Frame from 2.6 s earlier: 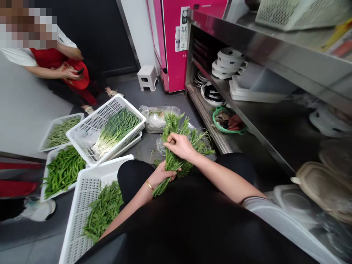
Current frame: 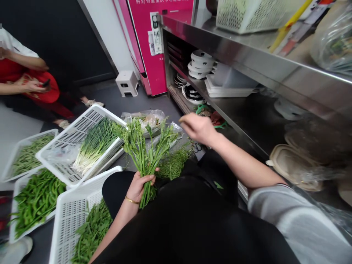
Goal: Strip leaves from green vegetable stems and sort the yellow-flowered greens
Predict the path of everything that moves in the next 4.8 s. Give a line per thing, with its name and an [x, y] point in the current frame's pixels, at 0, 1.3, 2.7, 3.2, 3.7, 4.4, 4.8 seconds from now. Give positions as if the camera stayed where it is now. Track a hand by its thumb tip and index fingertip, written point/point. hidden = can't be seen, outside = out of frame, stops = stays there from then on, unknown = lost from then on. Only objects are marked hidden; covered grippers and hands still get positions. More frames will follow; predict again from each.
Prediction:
bunch of green vegetable stems: [146, 158] [138, 160] [130, 163] [131, 163] [133, 168] [135, 167] [135, 167]
left hand: [155, 175]/[157, 171] [146, 179]/[148, 173] [135, 180]/[136, 186] [136, 182]/[137, 189] [140, 188]/[141, 191] [144, 188]/[146, 190] [142, 188]/[144, 190]
right hand: [186, 122]/[181, 120] [199, 121]/[200, 125] [170, 137]/[170, 132] [166, 133]/[168, 133] [177, 134]/[172, 126] [156, 141]/[158, 143] [161, 142]/[161, 143]

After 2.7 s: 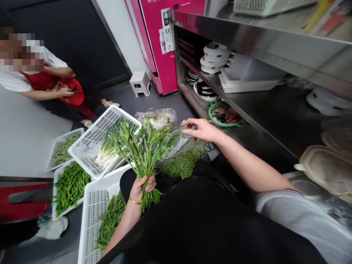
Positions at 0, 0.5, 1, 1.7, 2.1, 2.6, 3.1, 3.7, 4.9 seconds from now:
bunch of green vegetable stems: [144, 160] [145, 160] [146, 165] [149, 164] [149, 164] [138, 166] [141, 162] [143, 157] [151, 159]
left hand: [148, 177]/[150, 183] [149, 178]/[151, 185] [153, 184]/[154, 187] [157, 185]/[159, 186] [155, 185]/[157, 187] [146, 184]/[147, 186] [152, 179]/[155, 180] [153, 171]/[156, 169] [162, 173]/[163, 169]
right hand: [182, 136]/[182, 130] [178, 132]/[180, 132] [189, 133]/[185, 125] [168, 140]/[170, 142] [173, 140]/[173, 142] [196, 134]/[198, 137] [169, 135]/[171, 136] [180, 163]/[181, 161] [181, 152]/[181, 152]

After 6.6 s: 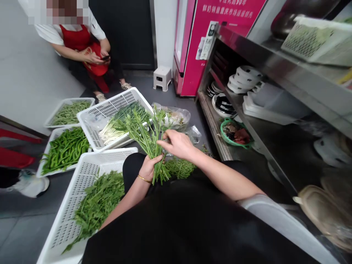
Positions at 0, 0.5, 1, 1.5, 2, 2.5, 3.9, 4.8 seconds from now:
bunch of green vegetable stems: [151, 143] [171, 136] [173, 145] [180, 143] [176, 142] [173, 141] [180, 143] [175, 144]
handful of green leaves: hidden hidden hidden hidden hidden [215, 145] [199, 171] [213, 171]
left hand: [163, 154]/[163, 152] [179, 151]/[179, 151] [179, 157]/[178, 155] [185, 160]/[183, 157] [182, 160]/[182, 156] [179, 163]/[178, 158] [185, 167]/[183, 165] [180, 163]/[180, 161]
right hand: [152, 145]/[160, 144] [201, 148]/[199, 148] [201, 143]/[201, 145] [186, 161]/[186, 163] [201, 147]/[197, 142] [206, 145]/[203, 149] [189, 157]/[188, 161] [198, 163]/[200, 163]

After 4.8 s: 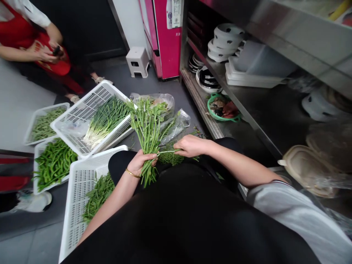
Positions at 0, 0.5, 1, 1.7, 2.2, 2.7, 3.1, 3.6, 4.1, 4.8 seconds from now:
bunch of green vegetable stems: [150, 138] [147, 137] [149, 138] [152, 136] [147, 138] [147, 139] [147, 137] [150, 130] [149, 138] [144, 138]
handful of green leaves: [194, 157] [193, 160] [189, 164] [201, 151] [211, 140] [189, 138] [193, 128] [192, 126] [198, 139] [198, 132]
left hand: [157, 157]/[158, 155] [159, 150]/[158, 151] [161, 159]/[160, 156] [158, 159]/[163, 155] [157, 154]/[159, 152] [158, 155]/[160, 152] [159, 153]/[160, 148] [162, 151]/[160, 149] [160, 155]/[158, 154] [157, 156]/[156, 154]
right hand: [177, 153]/[181, 152] [177, 149]/[180, 152] [172, 158]/[177, 161] [182, 136]/[181, 138] [206, 120]/[203, 127] [182, 137]/[182, 135] [182, 140]/[178, 137] [175, 142]/[174, 141] [190, 123]/[186, 123] [179, 142]/[179, 142]

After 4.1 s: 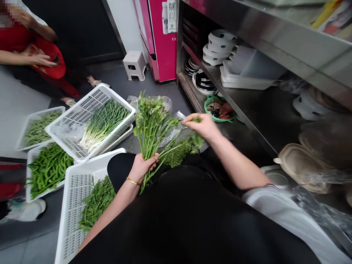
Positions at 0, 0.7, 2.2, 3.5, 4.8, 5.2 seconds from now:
bunch of green vegetable stems: [149, 139] [143, 140] [148, 137] [157, 137] [157, 144] [131, 135]
handful of green leaves: [197, 139] [197, 133] [201, 155] [222, 148] [155, 105] hidden
left hand: [160, 156]/[158, 156] [157, 157]/[155, 156] [160, 164]/[159, 157] [167, 154]/[167, 153] [165, 150]/[167, 147] [146, 146]/[149, 142]
right hand: [189, 124]/[184, 124] [179, 143]/[178, 143] [178, 149]/[179, 149] [209, 127]/[211, 131] [149, 67]/[141, 71] [114, 133]/[117, 129]

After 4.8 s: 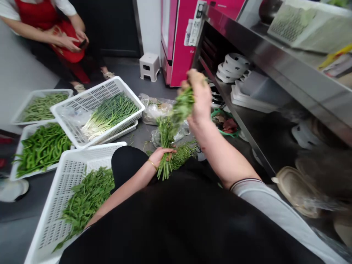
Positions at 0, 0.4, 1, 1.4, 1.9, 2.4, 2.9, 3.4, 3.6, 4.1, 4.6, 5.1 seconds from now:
bunch of green vegetable stems: [166, 143] [146, 129] [166, 131] [173, 131] [160, 131] [163, 133] [166, 133] [163, 133] [158, 134] [156, 136] stops
left hand: [173, 150]/[174, 147] [158, 142]/[160, 139] [177, 145]/[177, 143] [180, 150]/[180, 151] [171, 149]/[169, 148] [172, 156]/[172, 152] [170, 158]/[171, 155] [168, 157]/[169, 154] [164, 155]/[165, 152] [161, 157]/[162, 154] stops
right hand: [191, 72]/[177, 74] [141, 122]/[140, 120] [190, 147]/[189, 151] [203, 133]/[196, 129] [202, 142]/[198, 145] [203, 153]/[201, 153] [201, 159]/[200, 159] [200, 159]/[192, 153] [201, 152]/[198, 136] [203, 146]/[198, 144] [222, 135]/[219, 135] [189, 144]/[186, 141]

